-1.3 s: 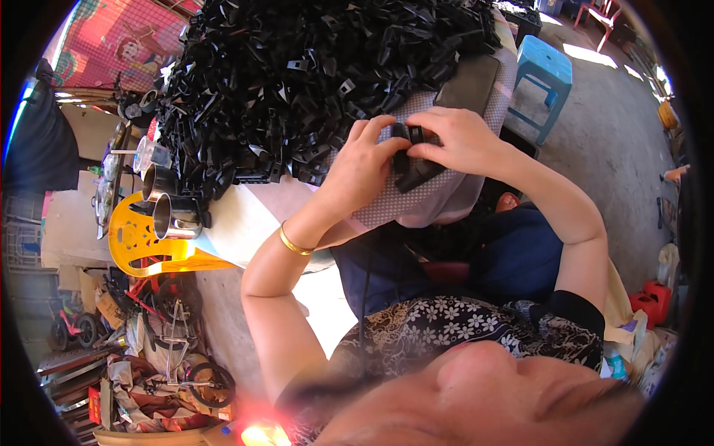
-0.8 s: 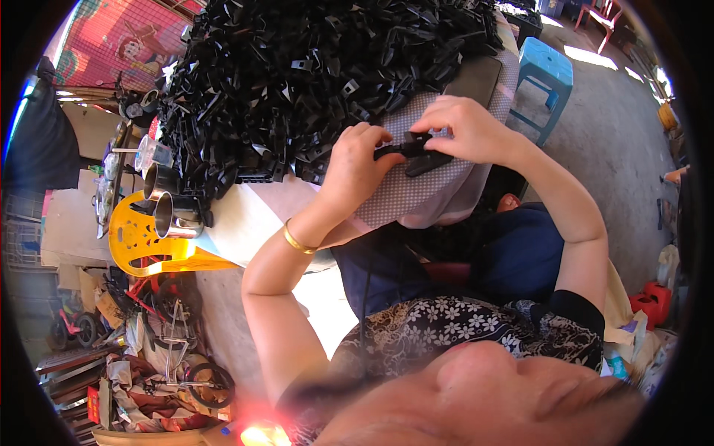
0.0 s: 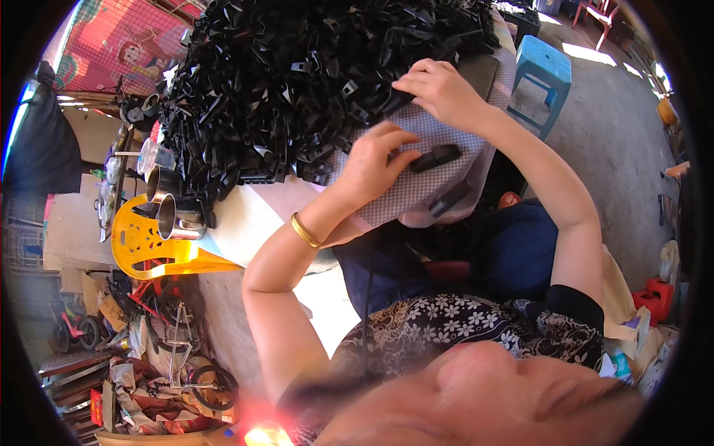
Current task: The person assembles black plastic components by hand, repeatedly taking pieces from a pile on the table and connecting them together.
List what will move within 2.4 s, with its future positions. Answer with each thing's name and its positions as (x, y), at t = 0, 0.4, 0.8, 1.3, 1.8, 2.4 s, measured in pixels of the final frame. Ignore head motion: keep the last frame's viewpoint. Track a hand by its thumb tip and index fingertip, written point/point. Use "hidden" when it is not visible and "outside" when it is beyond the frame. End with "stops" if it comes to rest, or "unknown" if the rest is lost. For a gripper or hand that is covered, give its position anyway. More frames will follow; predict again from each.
oblong black plastic clip: (435, 158) (435, 158) (435, 158) (435, 158) (435, 158) (441, 180)
black plastic clip piece: (396, 103) (395, 125) (385, 122) (402, 147) (410, 147) (436, 168)
left hand: (417, 160)/(416, 142) (391, 139)/(387, 121) (378, 132)/(373, 118) (400, 157)/(393, 140) (399, 160)/(391, 147) (236, 152)/(211, 149)
right hand: (416, 96)/(400, 82) (408, 130)/(398, 118) (407, 135)/(388, 109) (420, 136)/(410, 131) (431, 144)/(423, 131) (446, 191)/(422, 160)

